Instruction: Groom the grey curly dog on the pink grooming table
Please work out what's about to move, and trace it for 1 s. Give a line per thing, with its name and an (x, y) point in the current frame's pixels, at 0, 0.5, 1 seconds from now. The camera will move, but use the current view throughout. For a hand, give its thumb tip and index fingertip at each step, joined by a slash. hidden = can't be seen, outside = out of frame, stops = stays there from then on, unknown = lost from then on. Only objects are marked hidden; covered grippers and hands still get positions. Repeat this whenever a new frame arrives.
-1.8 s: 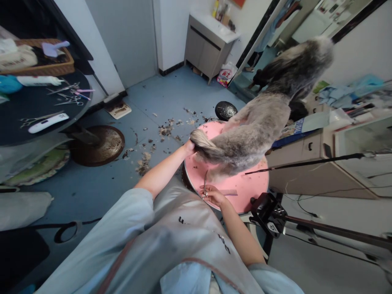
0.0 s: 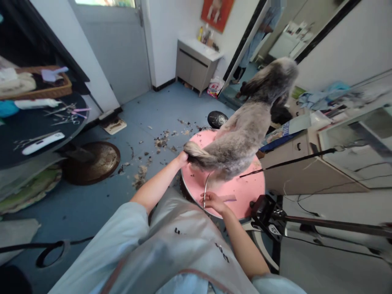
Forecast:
curved metal grooming scissors: (205, 189) (220, 196) (228, 195)
right hand: (203, 203)/(202, 196) (218, 196)/(218, 199) (225, 202)/(226, 199)

